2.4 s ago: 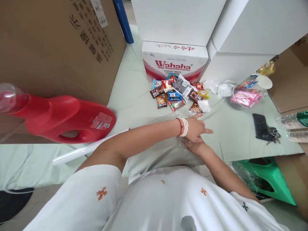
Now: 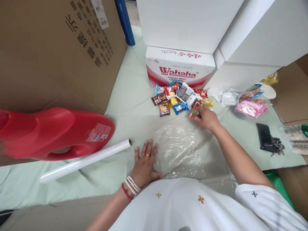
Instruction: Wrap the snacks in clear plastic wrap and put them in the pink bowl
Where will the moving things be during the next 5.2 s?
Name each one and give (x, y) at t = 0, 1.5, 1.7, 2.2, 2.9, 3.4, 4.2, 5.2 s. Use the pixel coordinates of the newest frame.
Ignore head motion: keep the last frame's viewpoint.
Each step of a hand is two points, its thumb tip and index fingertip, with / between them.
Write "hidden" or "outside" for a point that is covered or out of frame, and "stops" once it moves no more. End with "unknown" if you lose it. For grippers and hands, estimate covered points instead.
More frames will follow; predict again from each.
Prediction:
clear plastic wrap sheet: (178, 151) (178, 151) (175, 151) (171, 141) (173, 141) (171, 146) (180, 142) (182, 143)
brown snack packet with red edges: (194, 111) (174, 147) (174, 147) (174, 147) (176, 143) (173, 144) (180, 141) (181, 143)
gray and white snack packet: (188, 94) (188, 94) (188, 94) (188, 94) (176, 149) (168, 148) (180, 145) (186, 145)
left hand: (160, 172)/(157, 146) (154, 171)/(151, 150) (150, 180)/(164, 169) (149, 150)/(149, 154) (169, 150)/(175, 144) (149, 153)/(155, 151) (176, 143)/(179, 140) (178, 147)/(178, 143)
right hand: (195, 117)/(196, 113) (188, 173)/(182, 159) (191, 171)/(187, 172) (186, 139)/(187, 141) (172, 128)/(170, 128) (177, 155)/(173, 155) (185, 147)/(181, 147) (179, 151)/(178, 139)

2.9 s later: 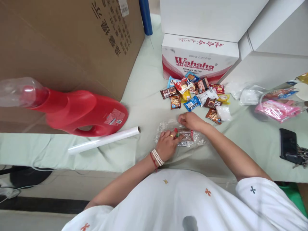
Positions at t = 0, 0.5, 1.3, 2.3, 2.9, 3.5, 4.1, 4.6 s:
clear plastic wrap sheet: (181, 134) (178, 138) (188, 135) (190, 137) (245, 113) (286, 95) (294, 99) (294, 99)
brown snack packet with red edges: (184, 136) (181, 137) (188, 135) (189, 137) (245, 113) (285, 96) hidden hidden
gray and white snack packet: (183, 142) (175, 140) (187, 139) (191, 139) (247, 113) (285, 95) (295, 99) (295, 99)
clear plastic wrap sheet: (223, 113) (223, 113) (223, 113) (223, 113) (223, 113) (223, 113) (222, 113) (209, 135)
left hand: (176, 142)/(183, 137) (156, 142)/(162, 141) (183, 136)/(186, 134) (185, 140)/(185, 137) (170, 145)/(166, 140) (167, 147)/(164, 145) (161, 147)/(159, 146) (196, 144)/(194, 135)
right hand: (181, 121)/(179, 121) (183, 148)/(179, 148) (192, 142)/(188, 141) (185, 144)/(185, 133) unknown

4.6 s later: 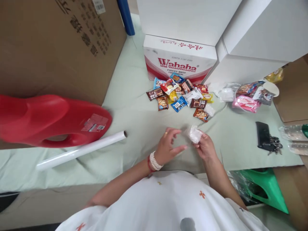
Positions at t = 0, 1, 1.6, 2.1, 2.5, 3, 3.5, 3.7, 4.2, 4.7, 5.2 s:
clear plastic wrap sheet: (195, 134) (167, 133) (165, 142) (170, 147) (172, 147) (167, 148) (173, 147) (172, 148) (175, 143) (181, 139) (173, 145)
left hand: (184, 144)/(182, 135) (168, 141)/(165, 143) (146, 127)/(141, 128) (175, 145)/(173, 147) (175, 149)/(175, 149) (159, 136)/(165, 140) (159, 136)/(159, 140) (154, 133)/(152, 137) (154, 135)/(153, 140) (166, 138)/(168, 132) (165, 150)/(161, 134)
right hand: (194, 134)/(194, 133) (170, 143)/(172, 142) (190, 151)/(193, 153) (178, 166)/(178, 169) (178, 148)/(178, 147) (181, 145)/(183, 151) (193, 142)/(194, 146) (195, 144)/(196, 149) (187, 127)/(186, 130) (191, 129)/(191, 134) (187, 108)/(179, 103)

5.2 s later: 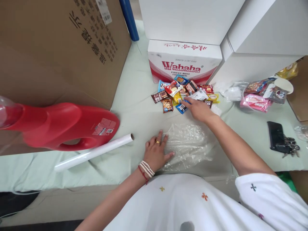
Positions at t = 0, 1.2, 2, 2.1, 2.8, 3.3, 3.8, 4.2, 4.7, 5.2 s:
clear plastic wrap sheet: (187, 145) (187, 145) (187, 145) (187, 145) (187, 145) (187, 145) (176, 148) (177, 140) (174, 136) (175, 137)
blue snack packet: (182, 107) (207, 121) (210, 123) (188, 138) (177, 153) (182, 147) (178, 144) (178, 144) (176, 143) (173, 143)
brown and orange cookie packet: hidden (206, 118) (201, 122) (181, 137) (174, 142) (174, 142) (174, 142) (174, 142) (173, 137) hidden
left hand: (172, 152)/(167, 136) (162, 148)/(154, 135) unknown
right hand: (193, 109)/(184, 104) (207, 125)/(206, 116) (201, 132)/(203, 120) (187, 145)/(187, 133) (189, 168)/(185, 158) (187, 148)/(182, 145) (191, 169)/(188, 161) (195, 145)/(196, 148) (182, 141)/(178, 134) (177, 145)/(172, 142)

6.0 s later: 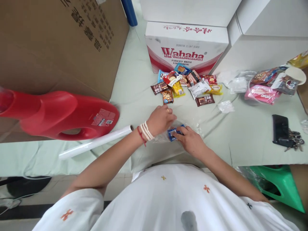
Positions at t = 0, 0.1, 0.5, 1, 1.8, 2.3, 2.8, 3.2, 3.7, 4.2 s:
clear plastic wrap sheet: (178, 132) (182, 131) (175, 133) (174, 135) (187, 131) (182, 131) (189, 130) (273, 90) (267, 92) (262, 93)
blue snack packet: (174, 133) (180, 131) (176, 133) (173, 135) (183, 132) (181, 132) (186, 132) (273, 91) (268, 92) (263, 93)
left hand: (174, 121)/(174, 123) (174, 133)/(175, 135) (173, 145)/(172, 147) (163, 144)/(163, 138) (181, 135)/(181, 138) (177, 131)/(177, 122) (179, 122)/(177, 129) (172, 131)/(169, 133) (170, 133)/(167, 134) (169, 136)/(166, 137)
right hand: (179, 137)/(172, 134) (179, 138)/(172, 135) (188, 143)/(183, 141) (174, 139)/(169, 140) (193, 131)/(193, 127) (182, 136)/(177, 135) (183, 138)/(179, 128) (276, 88)/(278, 82) unknown

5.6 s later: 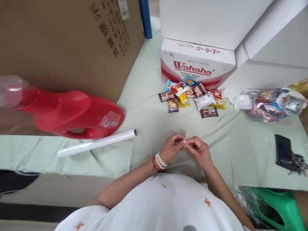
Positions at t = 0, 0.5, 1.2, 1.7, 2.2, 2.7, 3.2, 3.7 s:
clear plastic wrap sheet: (187, 137) (181, 144) (183, 142) (181, 140) (180, 146) (184, 145) (189, 152) (180, 137)
left hand: (186, 142)/(183, 143) (179, 140)/(178, 145) (177, 143)/(173, 145) (176, 141)/(173, 136) (173, 140)/(173, 136) (174, 138)/(173, 140) (182, 151)/(177, 155) (173, 134)/(172, 148)
right hand: (186, 144)/(187, 145) (184, 146)/(184, 146) (190, 144)/(191, 142) (187, 144)/(188, 140) (185, 150)/(184, 147) (198, 144)/(197, 145) (201, 139)/(199, 140) (184, 148)/(186, 148)

